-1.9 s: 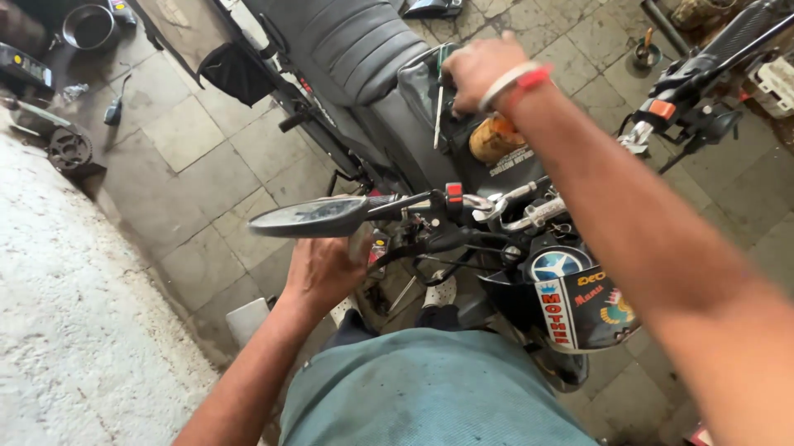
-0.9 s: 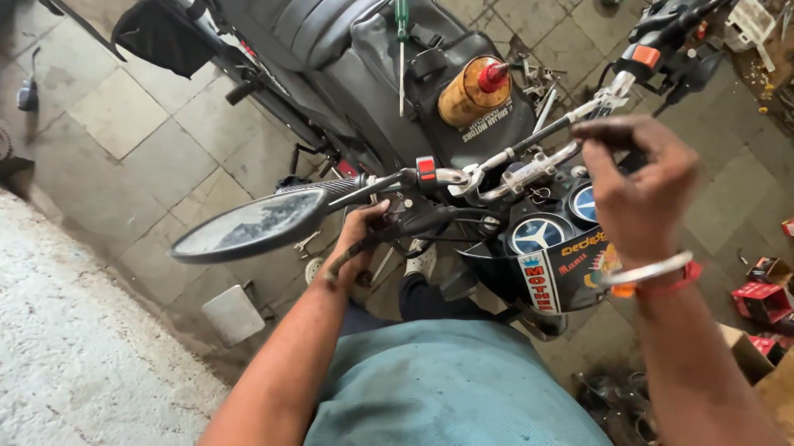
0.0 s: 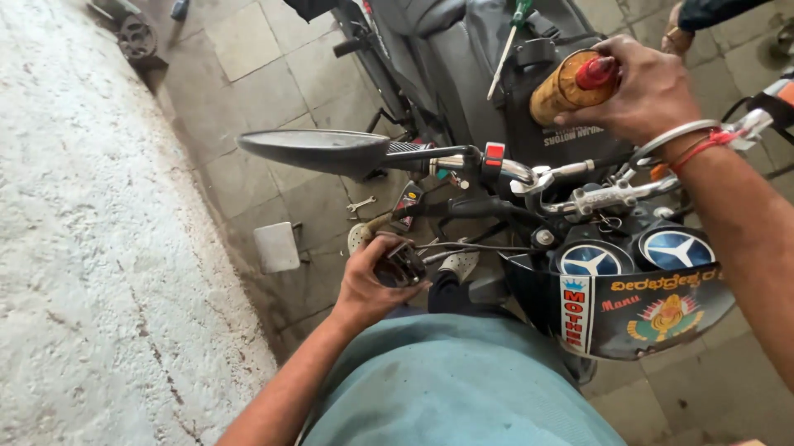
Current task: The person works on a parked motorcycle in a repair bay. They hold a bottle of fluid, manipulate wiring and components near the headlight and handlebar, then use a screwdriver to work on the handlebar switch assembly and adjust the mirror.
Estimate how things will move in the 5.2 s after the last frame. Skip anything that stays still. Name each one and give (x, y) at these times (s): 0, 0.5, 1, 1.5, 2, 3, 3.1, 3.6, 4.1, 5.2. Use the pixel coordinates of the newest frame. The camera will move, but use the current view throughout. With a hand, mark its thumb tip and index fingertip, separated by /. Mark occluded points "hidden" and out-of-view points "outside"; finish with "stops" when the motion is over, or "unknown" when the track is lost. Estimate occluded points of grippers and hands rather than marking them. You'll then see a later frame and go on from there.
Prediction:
yellow oil bottle with red nozzle: (573, 88) (627, 174) (456, 299) (477, 286) (474, 287) (480, 287) (481, 287) (607, 203) (565, 100) (575, 108)
black handlebar switch assembly with cables: (401, 265) (404, 255) (428, 240) (433, 247) (432, 244) (434, 245) stops
left hand: (426, 284)/(405, 242) (415, 269)/(408, 235) (428, 255)/(424, 224) (423, 250)/(420, 231) (419, 248)/(424, 230) (423, 246)/(427, 228) stops
right hand: (563, 124)/(600, 54) (591, 222)/(655, 179) (446, 314)/(483, 268) (466, 304)/(496, 254) (469, 306)/(492, 248) (468, 306)/(497, 253) (466, 306)/(497, 253) (595, 222)/(653, 161) (555, 122)/(598, 67) (448, 244)/(455, 260)

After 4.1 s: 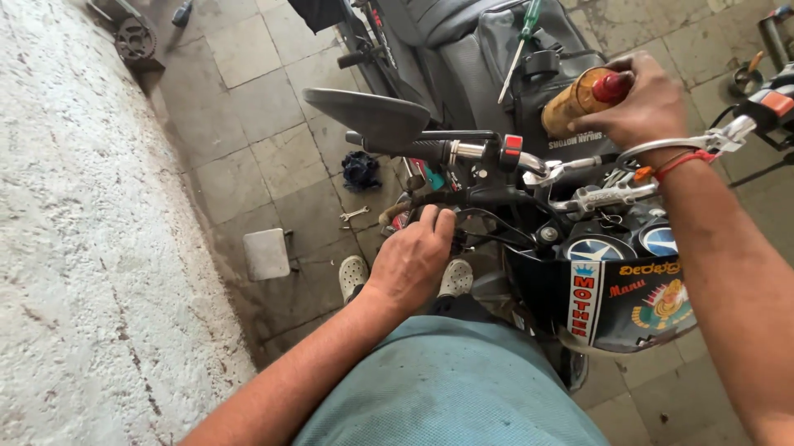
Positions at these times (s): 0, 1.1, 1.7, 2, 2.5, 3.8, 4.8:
black handlebar switch assembly with cables: (455, 235) (454, 238) (449, 240) (448, 243) (448, 244) (441, 243) (440, 243)
left hand: (436, 239)/(443, 222) (439, 240)/(443, 224) (452, 255)/(441, 225) (455, 253)/(443, 231) (455, 255)/(444, 231) (448, 258)/(444, 230) (448, 255)/(443, 229)
right hand: (571, 125)/(614, 74) (464, 238)/(469, 256) (465, 253)/(467, 272) (478, 260)/(488, 283) (478, 264)/(483, 285) (472, 267)/(477, 287) (457, 254)/(459, 277)

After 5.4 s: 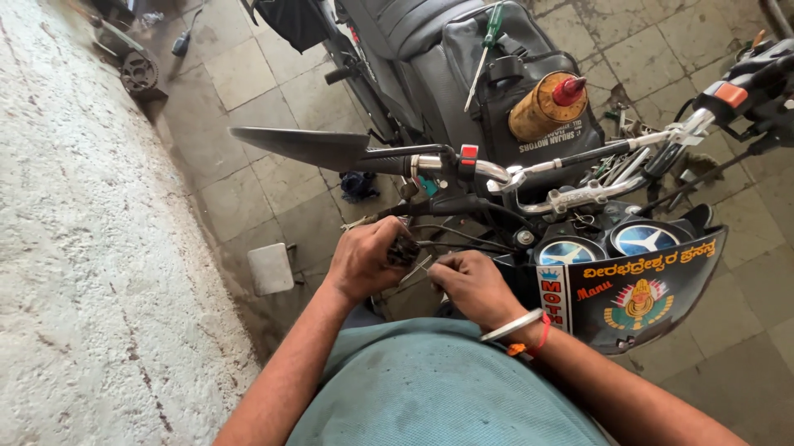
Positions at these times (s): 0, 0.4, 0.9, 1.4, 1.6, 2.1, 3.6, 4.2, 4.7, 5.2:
right hand: (432, 271)/(434, 287) (427, 267)/(433, 288) (416, 259)/(425, 279) (415, 264)/(424, 283) (419, 267)/(424, 287) (410, 265)/(424, 283) (413, 277)/(418, 273) (405, 274)/(425, 273) (417, 279)/(434, 283) (408, 279)/(422, 277)

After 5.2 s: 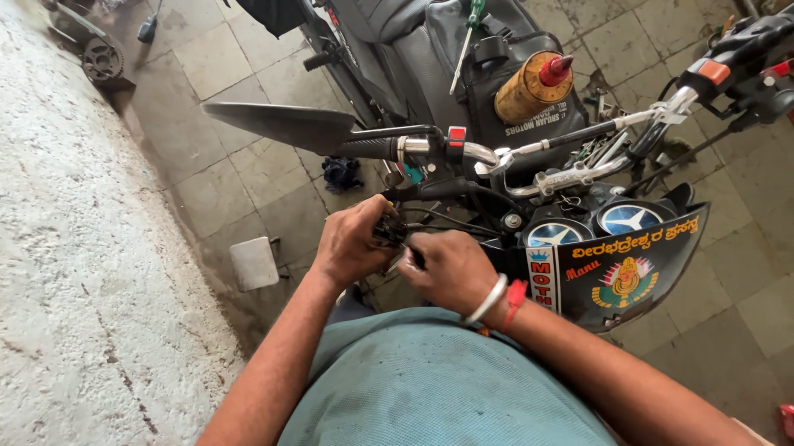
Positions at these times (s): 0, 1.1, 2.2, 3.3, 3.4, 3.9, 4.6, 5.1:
yellow oil bottle with red nozzle: (532, 88) (532, 88) (532, 88) (532, 88) (532, 88) (532, 88) (561, 60) (501, 198)
right hand: (400, 259)/(414, 257) (409, 262)/(419, 266) (405, 263)/(418, 266) (395, 253)/(408, 258) (399, 261)/(415, 267) (555, 102)/(571, 98) (546, 81)/(593, 46) (475, 224)/(517, 154)

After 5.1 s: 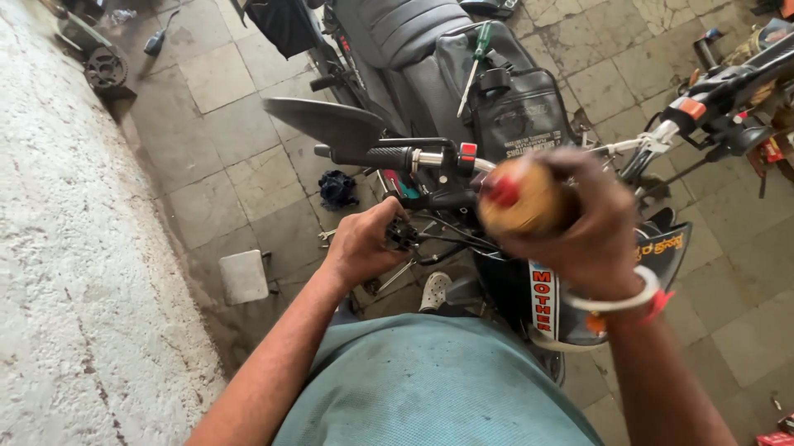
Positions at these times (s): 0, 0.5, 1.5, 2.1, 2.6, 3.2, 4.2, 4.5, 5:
yellow oil bottle with red nozzle: (521, 198) (457, 253) (461, 248) (475, 236) (557, 74) (531, 109) stops
left hand: (409, 248)/(399, 219) (409, 246)/(397, 219) (404, 243)/(409, 215) (409, 239)/(407, 215) (408, 235)/(401, 214) (400, 237)/(392, 215) (413, 247)/(387, 213) (417, 246)/(388, 211) (410, 223)/(387, 214)
right hand: (493, 223)/(536, 158) (451, 277)/(459, 221) (470, 271)/(462, 216) (470, 264)/(482, 203) (552, 80)/(600, 52) (560, 108)/(601, 88) (456, 229)/(460, 225) (444, 233)/(451, 231) (441, 230)/(450, 232)

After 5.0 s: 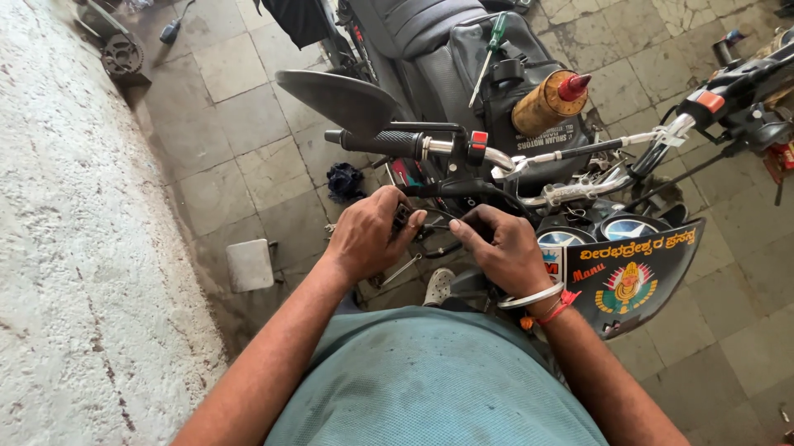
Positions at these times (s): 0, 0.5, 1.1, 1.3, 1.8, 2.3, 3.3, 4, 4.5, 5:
left hand: (422, 216)/(399, 207) (422, 236)/(404, 205) (415, 242)/(408, 204) (418, 235)/(405, 206) (415, 236)/(404, 211) (415, 239)/(405, 215) (410, 234)/(405, 209) stops
right hand: (453, 224)/(461, 228) (430, 250)/(435, 244) (416, 244)/(434, 243) (419, 249)/(437, 249) (424, 257)/(438, 253) (427, 260)/(439, 256) (419, 260)/(434, 263) (420, 253)/(430, 263) (418, 249)/(425, 259) (423, 259)/(432, 266)

